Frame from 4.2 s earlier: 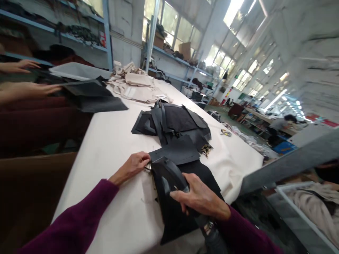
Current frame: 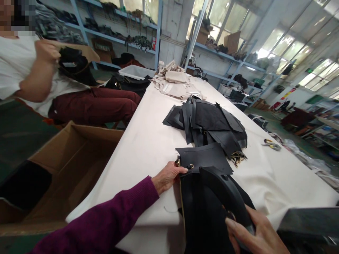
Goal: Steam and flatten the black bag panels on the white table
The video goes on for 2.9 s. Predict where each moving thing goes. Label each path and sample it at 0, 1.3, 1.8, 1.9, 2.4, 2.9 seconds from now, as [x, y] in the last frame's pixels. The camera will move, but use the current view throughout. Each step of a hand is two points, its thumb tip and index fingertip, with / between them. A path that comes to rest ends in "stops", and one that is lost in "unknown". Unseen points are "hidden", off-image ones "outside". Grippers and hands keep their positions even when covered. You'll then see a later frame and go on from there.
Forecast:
black handheld steamer nozzle: [227, 192] [230, 197] [225, 202] [224, 203] [219, 208] [205, 177]
black bag panel with gold hardware: [208, 194] [198, 198] [175, 127] [169, 138] [166, 151] [166, 149]
left hand: [190, 172]/[190, 169] [189, 161]/[189, 158] [192, 149]/[199, 145] [182, 168]/[187, 167] [174, 181]/[179, 179] [173, 181]/[178, 179]
right hand: [225, 214]/[234, 232] [230, 222]/[235, 231] unknown

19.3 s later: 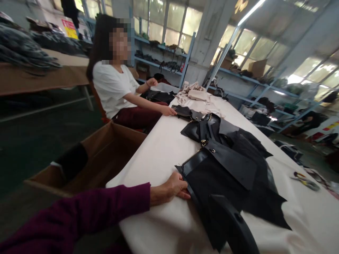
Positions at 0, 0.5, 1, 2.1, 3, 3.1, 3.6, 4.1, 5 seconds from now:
black handheld steamer nozzle: hidden hidden [179, 186] [179, 178] [230, 187] [230, 186] [218, 181] [234, 181] [224, 174]
black bag panel with gold hardware: [220, 185] [204, 188] [196, 174] [206, 182] [201, 192] [201, 193] [193, 198] [194, 205] [194, 201]
left hand: [190, 187]/[190, 185] [157, 187]/[167, 185] [163, 208]/[168, 206] [173, 216]/[184, 206] [197, 155]/[199, 151] [196, 158]/[199, 153] [198, 171]/[205, 162] [197, 170]/[205, 162] [198, 167]/[198, 159]

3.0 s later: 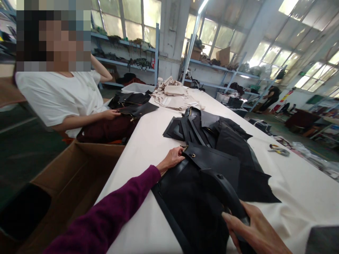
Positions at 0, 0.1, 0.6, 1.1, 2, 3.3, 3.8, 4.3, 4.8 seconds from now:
black handheld steamer nozzle: [224, 190] [223, 189] [210, 188] [226, 184] [214, 178] [205, 176] [205, 185] [206, 179] [208, 173]
black bag panel with gold hardware: [196, 198] [195, 200] [187, 213] [190, 221] [189, 216] [185, 211] [185, 216] [187, 221] [186, 215]
left hand: [184, 158]/[186, 153] [184, 161]/[186, 155] [188, 178]/[193, 166] [186, 177]/[193, 165] [186, 173]/[185, 164] [188, 172]/[187, 162] [187, 173]/[189, 160] [188, 173]/[187, 154] [190, 174]/[188, 153]
right hand: [221, 209]/[231, 224] [221, 208]/[231, 223] [209, 206]/[216, 212] [228, 204]/[241, 224] [215, 195]/[224, 209] [205, 191]/[211, 201] [209, 208]/[216, 217] unknown

